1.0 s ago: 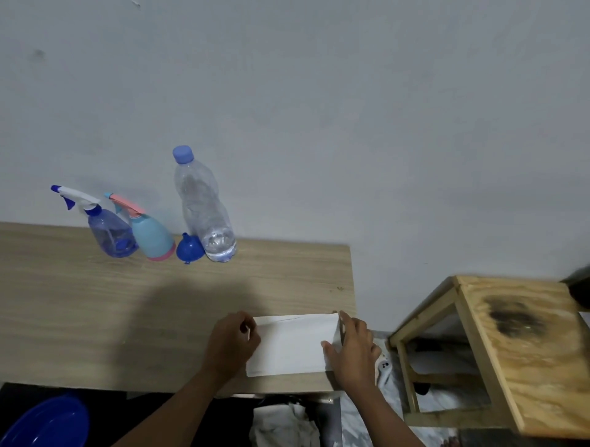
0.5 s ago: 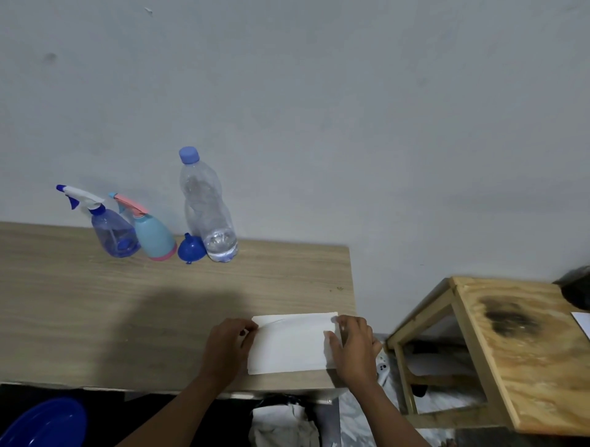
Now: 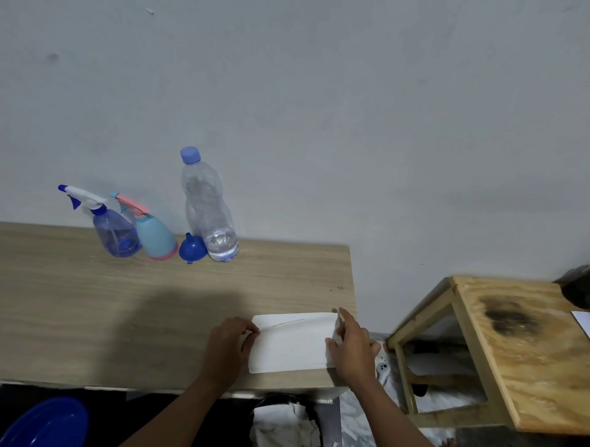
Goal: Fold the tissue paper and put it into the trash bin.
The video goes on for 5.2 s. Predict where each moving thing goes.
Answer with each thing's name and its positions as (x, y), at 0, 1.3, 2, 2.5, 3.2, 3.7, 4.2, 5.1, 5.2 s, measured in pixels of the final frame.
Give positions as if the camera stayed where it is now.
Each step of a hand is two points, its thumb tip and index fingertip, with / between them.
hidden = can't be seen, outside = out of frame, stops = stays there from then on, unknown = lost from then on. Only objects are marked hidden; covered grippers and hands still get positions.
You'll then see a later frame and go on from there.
white tissue paper sheet: (292, 344) (293, 347) (294, 307) (265, 330) (94, 347) (82, 320) (80, 312) (91, 301) (91, 301)
left hand: (252, 335)/(254, 333) (261, 339)/(257, 334) (257, 307)/(260, 282) (220, 320)/(226, 297) (58, 327)/(69, 291) (59, 305)/(59, 265) (60, 343)/(75, 277) (73, 310)/(85, 281) (72, 308)/(85, 281)
right hand: (330, 337)/(336, 309) (334, 326)/(333, 326) (325, 307)/(331, 285) (295, 315)/(292, 288) (116, 312)/(136, 275) (96, 297)/(121, 257) (80, 299)/(101, 273) (81, 301)/(106, 278) (85, 300)/(106, 279)

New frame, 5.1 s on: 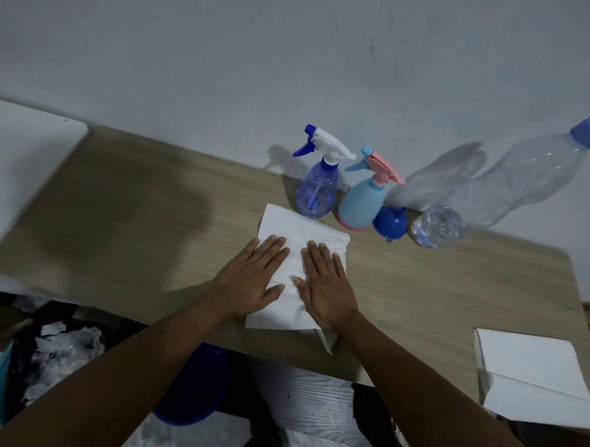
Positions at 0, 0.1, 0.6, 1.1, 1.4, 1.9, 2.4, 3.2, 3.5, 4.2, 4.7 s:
white tissue paper sheet: (294, 272) (293, 272) (298, 272) (357, 290) (384, 278) (422, 351) (344, 338) (278, 278) (278, 290) (358, 340) outside
left hand: (284, 283)/(285, 247) (281, 279)/(284, 246) (290, 270)/(284, 243) (352, 286)/(344, 257) (378, 278)/(370, 249) (415, 356)/(407, 322) (335, 349)/(327, 315) (253, 288)/(257, 249) (247, 296)/(253, 274) (320, 324)/(309, 319) outside/(415, 443)
right hand: (296, 276)/(306, 246) (298, 274)/(305, 247) (303, 277)/(312, 250) (363, 295)/(369, 265) (390, 288)/(398, 264) (424, 360)/(436, 329) (347, 354)/(356, 321) (291, 294)/(296, 255) (297, 309)/(298, 278) (405, 337)/(408, 323) outside

